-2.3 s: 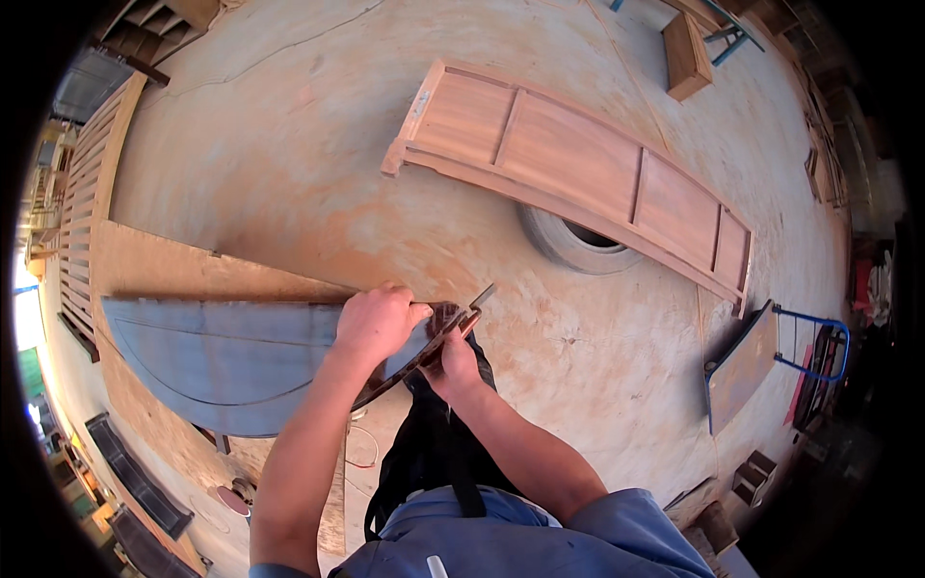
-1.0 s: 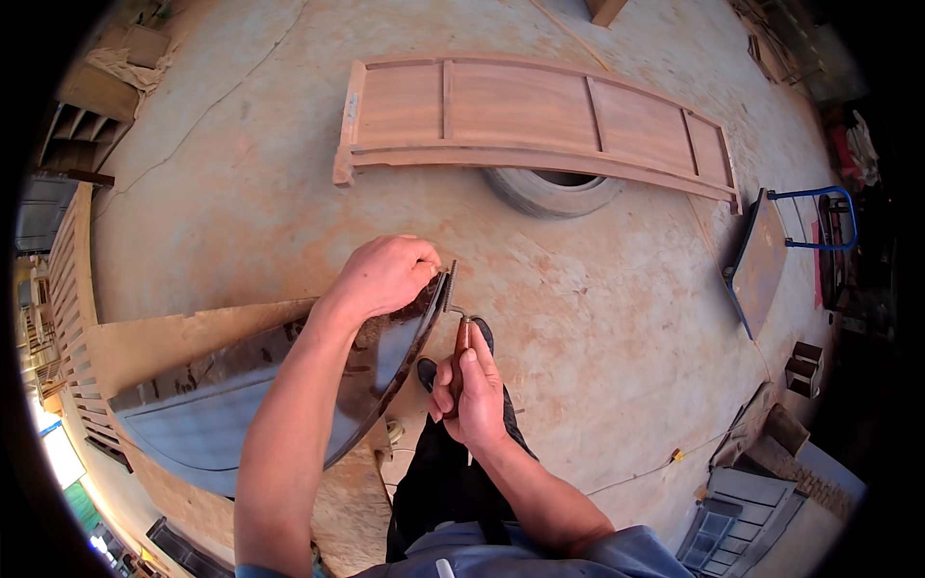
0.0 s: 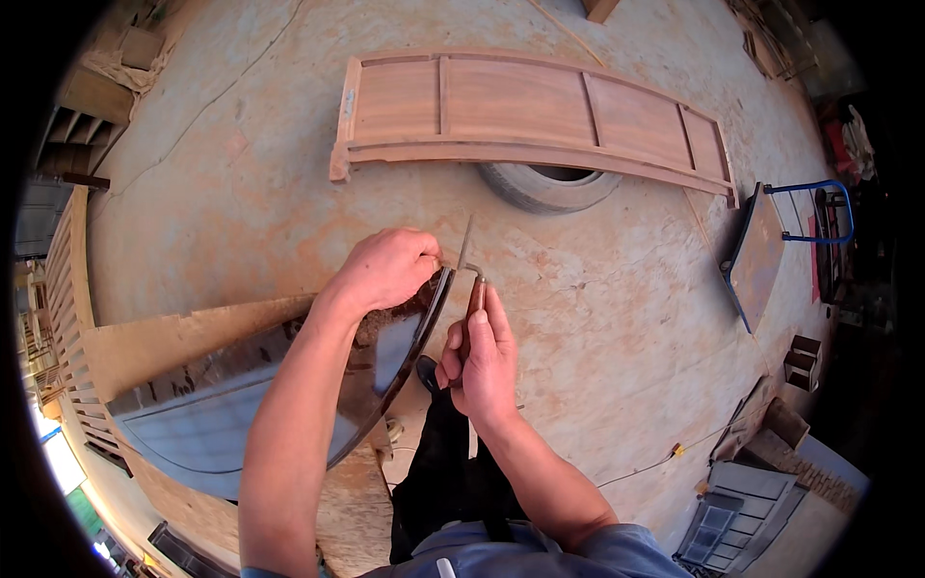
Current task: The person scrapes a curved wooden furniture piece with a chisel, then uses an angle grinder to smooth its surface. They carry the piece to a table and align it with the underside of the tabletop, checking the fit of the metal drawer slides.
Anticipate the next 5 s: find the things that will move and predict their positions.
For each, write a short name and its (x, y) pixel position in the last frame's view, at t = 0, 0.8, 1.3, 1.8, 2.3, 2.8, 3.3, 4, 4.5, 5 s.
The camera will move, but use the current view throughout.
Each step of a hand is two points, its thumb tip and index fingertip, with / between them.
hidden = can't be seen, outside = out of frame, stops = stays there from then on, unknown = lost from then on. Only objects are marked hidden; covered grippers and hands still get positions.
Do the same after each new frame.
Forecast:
wooden-handled scraper chisel: (476, 299) (546, 312) (367, 459) (342, 521) (338, 539) stops
white cigarette: (445, 568) (445, 568) (445, 568) (445, 568) (445, 568) (445, 568) outside outside (448, 573) (437, 571)
small yellow lighter: hidden hidden hidden hidden (470, 562) outside outside outside outside outside
left hand: (430, 260)/(430, 262) (425, 266)/(422, 257) (402, 488)/(386, 473) (367, 525)/(362, 527) (482, 565)/(475, 546) outside outside outside outside outside/(461, 572)
right hand: (476, 313)/(479, 286) (541, 318)/(532, 311) (399, 471)/(383, 457) (453, 445)/(440, 436) (483, 522)/(477, 511) unknown

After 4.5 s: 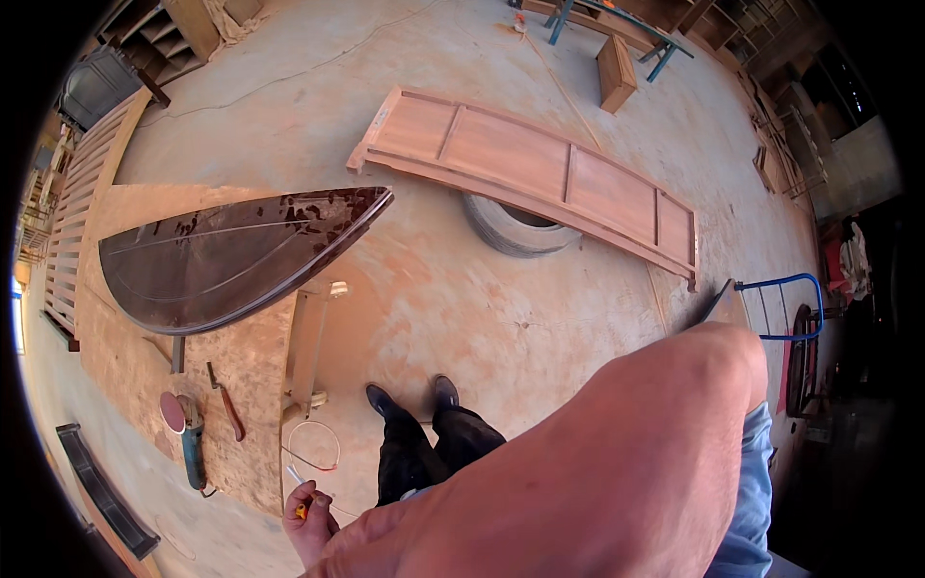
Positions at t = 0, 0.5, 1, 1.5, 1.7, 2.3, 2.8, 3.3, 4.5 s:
white cigarette: (299, 481) (288, 481) (275, 465) (273, 400) (541, 430) (626, 425) (311, 479) (245, 489) (352, 508)
small yellow lighter: (301, 512) (295, 505) (291, 487) (321, 432) (510, 463) (308, 514) (214, 514) (206, 507) hidden
left hand: (324, 499)/(313, 484) (319, 493)/(310, 473) (312, 477)/(303, 457) (356, 423)/(340, 385) (516, 473)/(515, 419) outside/(495, 534) (233, 526)/(224, 478) (204, 502)/(228, 479) outside/(336, 546)
right hand: outside (621, 574)/(618, 562) (634, 539)/(630, 511) (575, 392)/(599, 381) (621, 409)/(640, 407) (398, 358)/(401, 361) (296, 352)/(276, 365) (302, 368)/(285, 378) (415, 400)/(418, 394)

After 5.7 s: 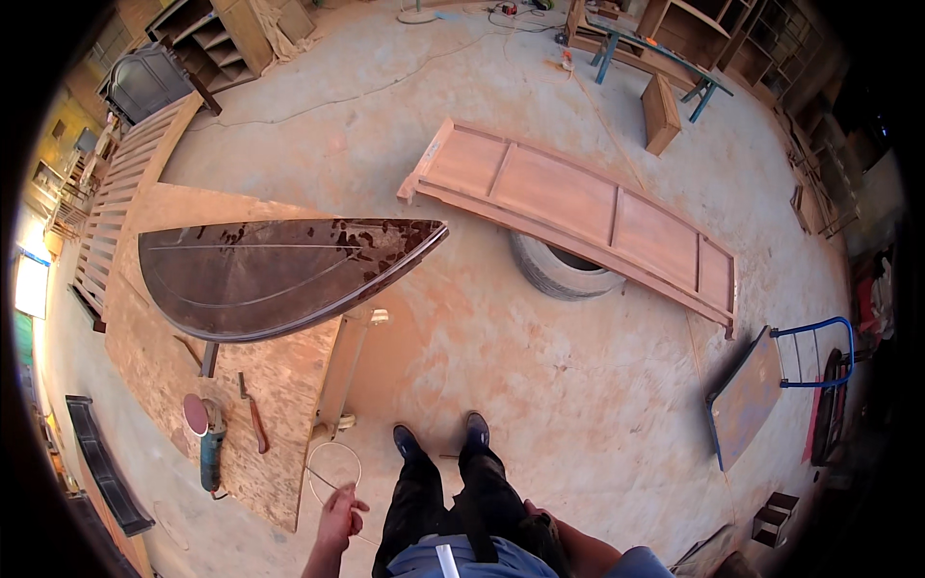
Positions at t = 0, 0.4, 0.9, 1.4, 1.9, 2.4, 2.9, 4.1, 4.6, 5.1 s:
blue angle grinder with sanding disc: (210, 445) (210, 445) (210, 445) (210, 445) (210, 445) (210, 445) (215, 440) (473, 346) (539, 336) (482, 303)
left hand: (349, 497)/(355, 491) (387, 572)/(395, 575) outside/(407, 577) (409, 547)/(397, 531) (347, 517)/(345, 503) (358, 565)/(362, 557) (234, 469)/(209, 449) (484, 411)/(456, 376) (534, 392)/(516, 365) (478, 357)/(467, 350)
right hand: (518, 504)/(519, 514) (518, 520)/(522, 520) (532, 482)/(537, 486) (486, 419)/(490, 416) (423, 438)/(433, 432) (402, 473)/(406, 464) (413, 468)/(423, 456) (503, 330)/(460, 330) (579, 323)/(528, 323) (526, 294)/(484, 296)

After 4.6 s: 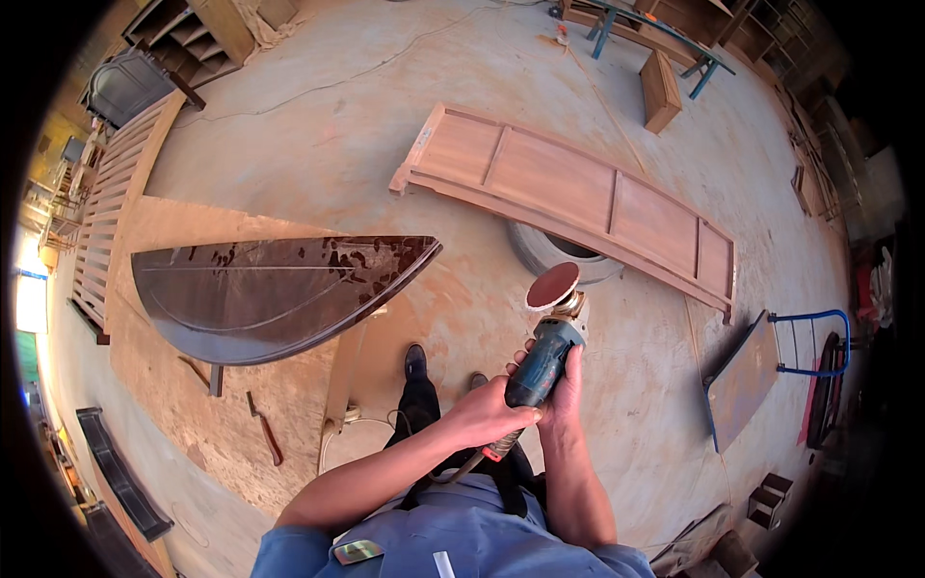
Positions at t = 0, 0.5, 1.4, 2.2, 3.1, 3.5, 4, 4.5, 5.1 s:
blue angle grinder with sanding disc: (542, 361) (485, 327) (470, 305) (458, 302) stops
left hand: (536, 417)/(519, 384) (483, 382)/(471, 368) (441, 331)/(437, 333) (365, 250)/(366, 242) (367, 250)/(367, 244) unknown
right hand: (582, 345)/(532, 342) (530, 315)/(488, 314) (504, 299)/(465, 305) (487, 289)/(455, 302) stops

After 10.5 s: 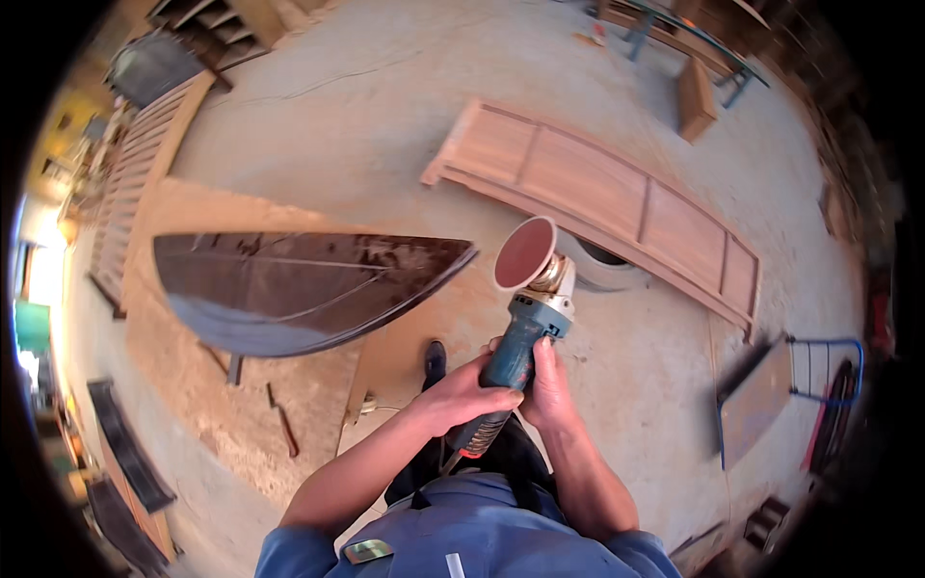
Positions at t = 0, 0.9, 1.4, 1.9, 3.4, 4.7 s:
blue angle grinder with sanding disc: (517, 347) (236, 459) (238, 458) (233, 463) (280, 458) (280, 458)
left hand: (516, 401)/(516, 375) (254, 461)/(262, 465) (252, 457)/(260, 463) (261, 474)/(265, 485) (269, 382)/(255, 375) (344, 245)/(341, 241)
right hand: (545, 337)/(502, 339) (510, 295)/(508, 307) (491, 274)/(489, 274) (474, 276)/(472, 269) (509, 297)/(504, 310) (546, 341)/(539, 347)

